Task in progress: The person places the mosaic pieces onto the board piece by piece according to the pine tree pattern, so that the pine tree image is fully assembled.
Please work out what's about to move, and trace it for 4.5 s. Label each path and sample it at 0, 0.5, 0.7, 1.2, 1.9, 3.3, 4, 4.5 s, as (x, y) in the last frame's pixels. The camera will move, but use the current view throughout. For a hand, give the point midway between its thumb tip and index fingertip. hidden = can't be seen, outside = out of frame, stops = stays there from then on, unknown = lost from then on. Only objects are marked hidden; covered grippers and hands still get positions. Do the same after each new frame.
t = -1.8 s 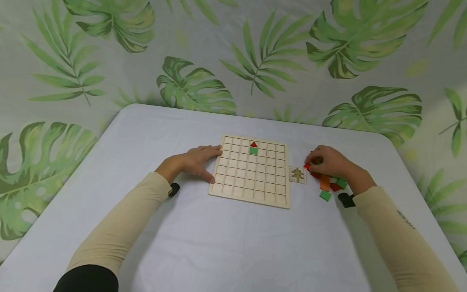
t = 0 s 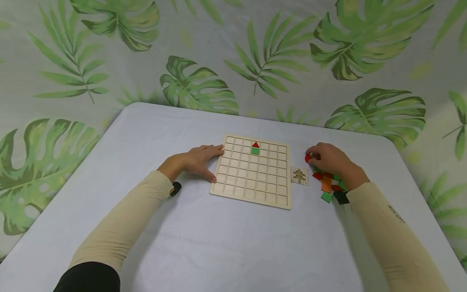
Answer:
red quarter-circle tile: (308, 158) (308, 159) (309, 158) (308, 154) (279, 143) (246, 150) stops
right hand: (310, 159) (310, 160) (311, 158) (311, 155) (281, 145) (250, 151) (253, 148) (284, 144)

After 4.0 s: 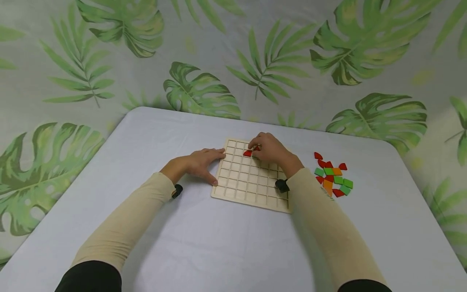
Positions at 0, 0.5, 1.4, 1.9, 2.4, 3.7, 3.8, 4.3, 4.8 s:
red quarter-circle tile: (322, 164) (322, 164) (322, 164) (317, 161) (313, 160) (319, 165) stops
right hand: (254, 152) (285, 148) (322, 162) (318, 162) stops

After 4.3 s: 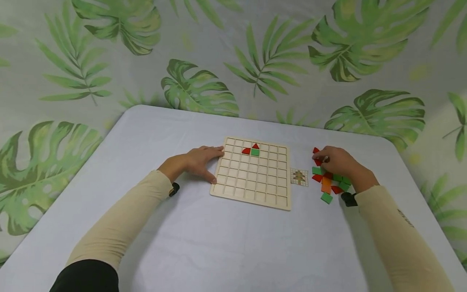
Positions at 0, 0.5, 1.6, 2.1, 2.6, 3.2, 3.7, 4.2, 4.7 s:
red quarter-circle tile: (317, 161) (318, 161) (280, 148) (268, 154) (268, 155) (266, 155) stops
right hand: (318, 161) (318, 161) (281, 148) (270, 154) (271, 153) (269, 153) (266, 153) (267, 153) (273, 149)

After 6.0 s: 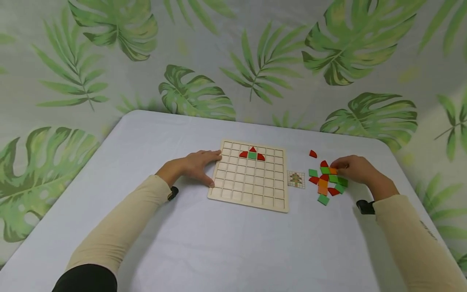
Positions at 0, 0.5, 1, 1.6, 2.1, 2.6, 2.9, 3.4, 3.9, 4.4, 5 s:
orange square tile: (333, 171) (333, 171) (334, 168) (335, 168) (335, 169) (335, 163) (328, 157) (313, 156) (278, 160) (257, 165) (253, 164)
right hand: (335, 168) (333, 170) (335, 169) (335, 169) (337, 170) (334, 164) (328, 159) (314, 158) (280, 160) (260, 166) (256, 165)

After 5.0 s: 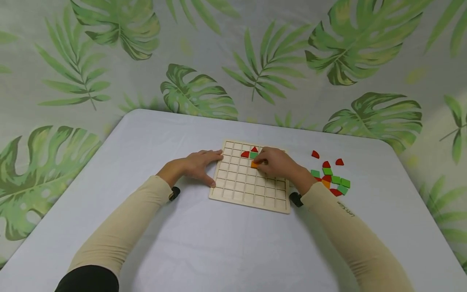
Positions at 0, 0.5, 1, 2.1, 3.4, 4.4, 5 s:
green square tile: (315, 174) (315, 174) (315, 174) (315, 174) (314, 172) (313, 169) (311, 164)
right hand: (258, 165) (257, 163) (256, 164) (287, 155) (317, 173) (314, 170) (312, 165)

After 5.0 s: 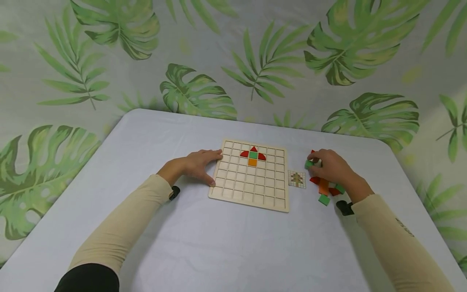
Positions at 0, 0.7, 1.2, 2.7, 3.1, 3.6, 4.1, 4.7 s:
green square tile: (309, 164) (281, 156) (261, 155) (243, 161) stops
right hand: (310, 164) (283, 156) (263, 155) (246, 161) (246, 161) (265, 155) (301, 155) (326, 180)

